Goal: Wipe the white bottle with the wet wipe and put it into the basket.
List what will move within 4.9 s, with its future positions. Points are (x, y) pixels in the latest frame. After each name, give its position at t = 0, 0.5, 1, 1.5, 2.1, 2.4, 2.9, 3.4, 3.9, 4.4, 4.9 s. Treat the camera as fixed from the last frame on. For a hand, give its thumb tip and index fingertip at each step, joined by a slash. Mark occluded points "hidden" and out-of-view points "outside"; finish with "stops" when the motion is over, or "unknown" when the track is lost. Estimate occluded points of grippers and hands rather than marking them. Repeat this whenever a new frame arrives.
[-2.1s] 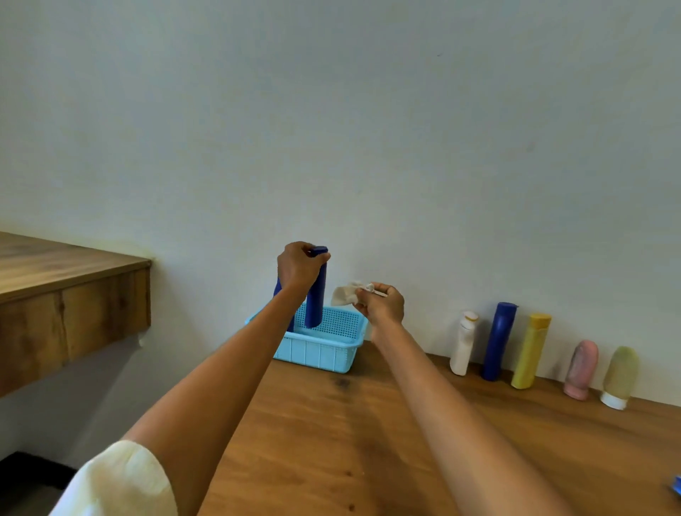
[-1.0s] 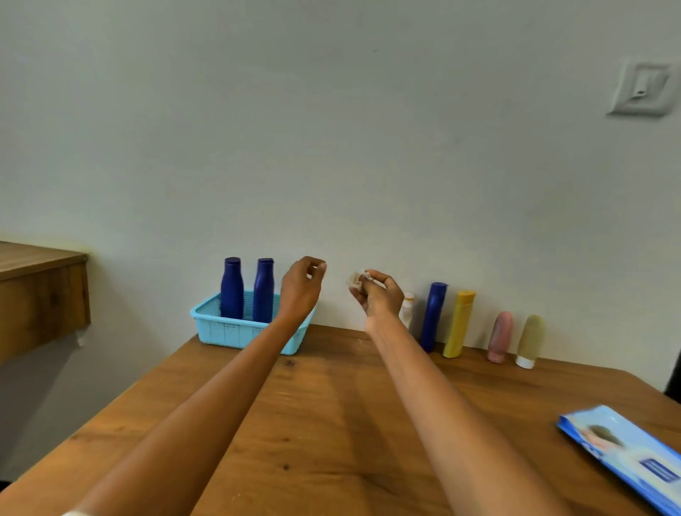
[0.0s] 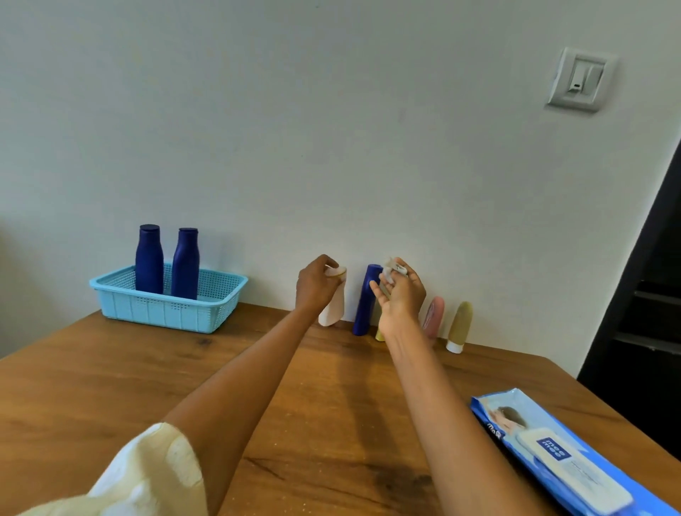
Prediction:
white bottle: (334, 298) (311, 324) (316, 323) (317, 330) (327, 326) (321, 311) (312, 299) (307, 299) (288, 289) (279, 280) (276, 278)
white wet wipe: (392, 272) (332, 281) (341, 272) (360, 287) (359, 280) (341, 263) (327, 254) (308, 249) (286, 251) (288, 261) (281, 279)
left hand: (341, 272)/(334, 265) (316, 279)/(304, 269) (316, 285)/(321, 276) (336, 299)/(335, 283) (341, 306)/(337, 273) (322, 276)/(324, 264) (304, 259)/(319, 260) (296, 255)/(314, 258) (275, 246)/(299, 248) (261, 240)/(288, 243) (254, 238)/(280, 241)
right hand: (390, 270)/(390, 260) (331, 278)/(339, 270) (336, 277)/(346, 265) (354, 292)/(364, 281) (353, 278)/(361, 274) (338, 261)/(341, 256) (327, 258)/(330, 239) (312, 252)/(315, 235) (285, 257)/(285, 245) (290, 267)/(285, 257) (278, 274)/(272, 264)

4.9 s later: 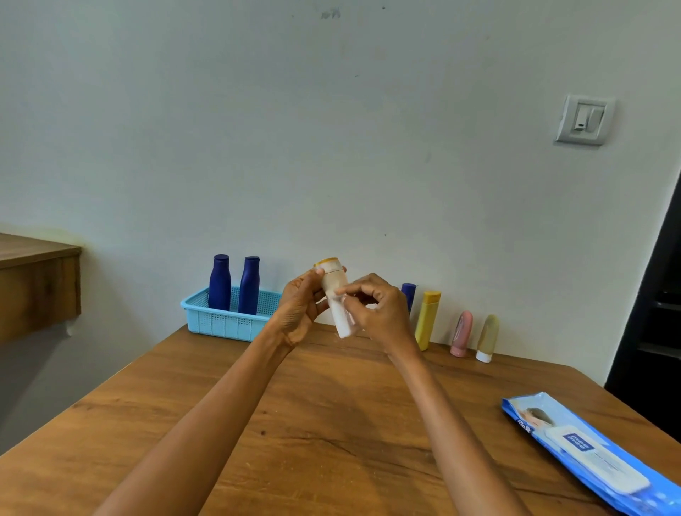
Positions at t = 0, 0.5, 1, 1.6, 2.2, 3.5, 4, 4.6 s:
white bottle: (338, 298) (332, 299) (332, 305) (337, 308) (338, 316) (350, 319) (351, 309) (349, 337)
white wet wipe: (345, 299) (348, 310) (349, 329) (359, 340) (360, 349) (352, 305) (365, 310) (369, 324)
left hand: (321, 267)/(339, 268) (318, 271)/(331, 269) (319, 279)/(328, 276) (327, 281)/(333, 279) (332, 288)/(335, 286) (339, 288)/(348, 290) (339, 280)/(345, 279) (355, 307)/(339, 292)
right hand: (342, 295)/(337, 288) (346, 301)/(340, 294) (346, 316)/(342, 310) (352, 323)/(348, 323) (346, 339)/(343, 336) (360, 299)/(353, 288) (366, 309)/(365, 303) (371, 316)/(368, 308)

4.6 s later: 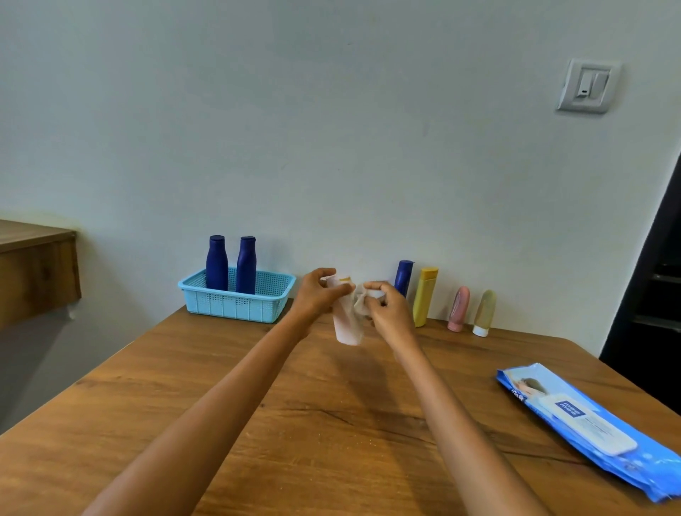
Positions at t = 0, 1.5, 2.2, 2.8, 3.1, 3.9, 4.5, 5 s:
white bottle: (346, 313) (347, 315) (341, 307) (328, 292) (332, 295) (314, 282) (331, 299) (327, 295)
white wet wipe: (365, 300) (359, 291) (346, 289) (334, 286) (349, 293) (326, 283) (354, 290) (342, 311)
left hand: (351, 283)/(335, 270) (350, 291)/(354, 278) (338, 278)/(347, 274) (319, 265)/(328, 259) (322, 268)/(331, 263) (306, 258)/(313, 254) (324, 273)/(332, 266) (319, 266)/(328, 261)
right hand: (367, 292)/(364, 284) (363, 283)/(356, 278) (345, 287)/(342, 283) (336, 291)/(331, 287) (351, 290)/(346, 278) (328, 300)/(322, 272) (361, 285)/(373, 256) (336, 300)/(339, 297)

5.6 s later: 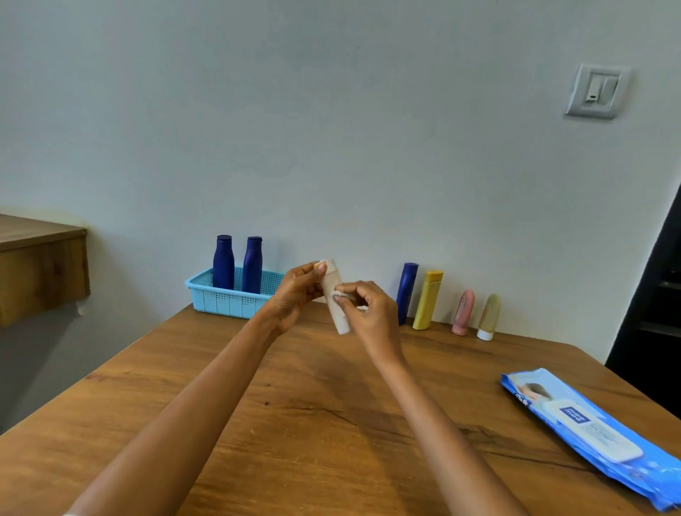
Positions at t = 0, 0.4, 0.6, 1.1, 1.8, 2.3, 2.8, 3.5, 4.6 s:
white bottle: (334, 296) (335, 297) (344, 308) (326, 296) (350, 300) (350, 299) (358, 308) (337, 294) (357, 306)
white wet wipe: (342, 295) (337, 301) (342, 291) (342, 321) (360, 286) (357, 276) (376, 315) (348, 294) (371, 297)
left hand: (327, 267)/(337, 269) (333, 264)/(337, 270) (340, 274)/(349, 280) (315, 270)/(321, 266) (343, 275)/(349, 265) (348, 277)/(351, 266) (354, 283)/(357, 270) (331, 271)/(333, 260) (352, 282)/(355, 270)
right hand: (335, 296)/(338, 287) (332, 300)/(335, 292) (335, 291)/(341, 282) (331, 322)/(340, 314) (359, 282)/(361, 273) (351, 290)/(357, 269) (371, 297)/(363, 297) (347, 293)/(345, 285) (375, 296)/(378, 287)

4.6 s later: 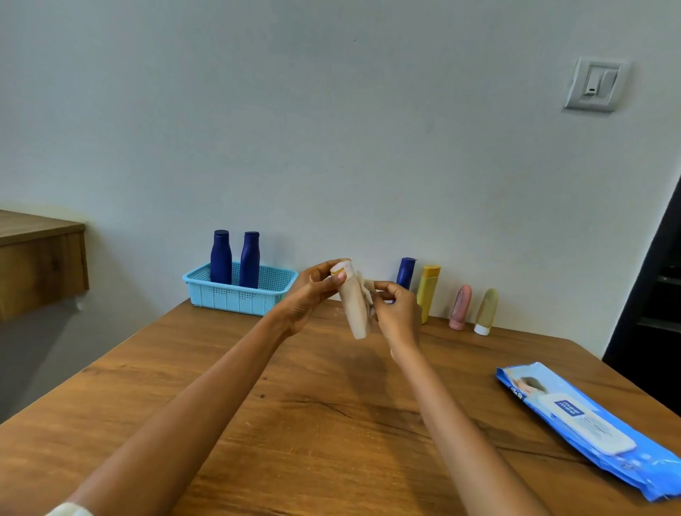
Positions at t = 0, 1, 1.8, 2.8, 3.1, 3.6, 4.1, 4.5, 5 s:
white bottle: (352, 300) (345, 293) (349, 296) (338, 289) (321, 281) (292, 260) (275, 267) (277, 276) (278, 276)
white wet wipe: (367, 291) (358, 296) (360, 281) (347, 292) (344, 313) (327, 263) (292, 254) (292, 261) (309, 269)
left hand: (347, 276)/(350, 264) (343, 272)/(342, 258) (340, 272)/(345, 261) (339, 260)/(335, 260) (313, 249)/(309, 249) (299, 231)/(282, 225) (287, 254)/(278, 239) (275, 254)/(279, 244) (290, 247)/(283, 235)
right hand: (371, 290)/(374, 282) (364, 287)/(359, 281) (358, 276)/(366, 263) (340, 292)/(348, 273) (340, 316)/(346, 296) (331, 253)/(336, 248) (292, 249)/(292, 251) (293, 257)/(293, 257) (312, 261)/(312, 259)

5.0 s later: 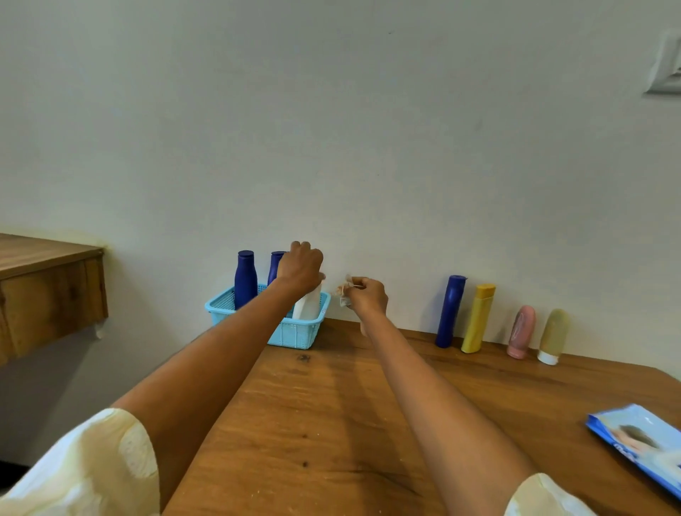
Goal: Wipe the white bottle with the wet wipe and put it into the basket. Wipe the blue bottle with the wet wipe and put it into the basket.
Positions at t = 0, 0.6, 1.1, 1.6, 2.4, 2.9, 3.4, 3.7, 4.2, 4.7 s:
blue bottle: (450, 312) (450, 312) (455, 309) (415, 350) (389, 364) (389, 363) (393, 364) (390, 362) (387, 361) (387, 349)
white wet wipe: (345, 291) (473, 260) (487, 263) (439, 282) (381, 340) (384, 348) (389, 341) (393, 333) (408, 366) (403, 389)
left hand: (323, 268)/(313, 254) (448, 286)/(428, 273) (457, 276)/(448, 269) (403, 291)/(408, 286) (377, 304)/(376, 298) (376, 305)/(372, 299) (386, 304)/(377, 298) (383, 305)/(375, 299) (377, 305)/(371, 299) (373, 310)/(363, 301)
right hand: (348, 283)/(346, 281) (478, 257)/(477, 250) (493, 258)/(493, 251) (444, 270)/(439, 269) (381, 336)/(382, 342) (383, 338)/(385, 339) (389, 330)/(394, 334) (393, 321)/(392, 324) (403, 352)/(403, 356) (390, 367)/(395, 369)

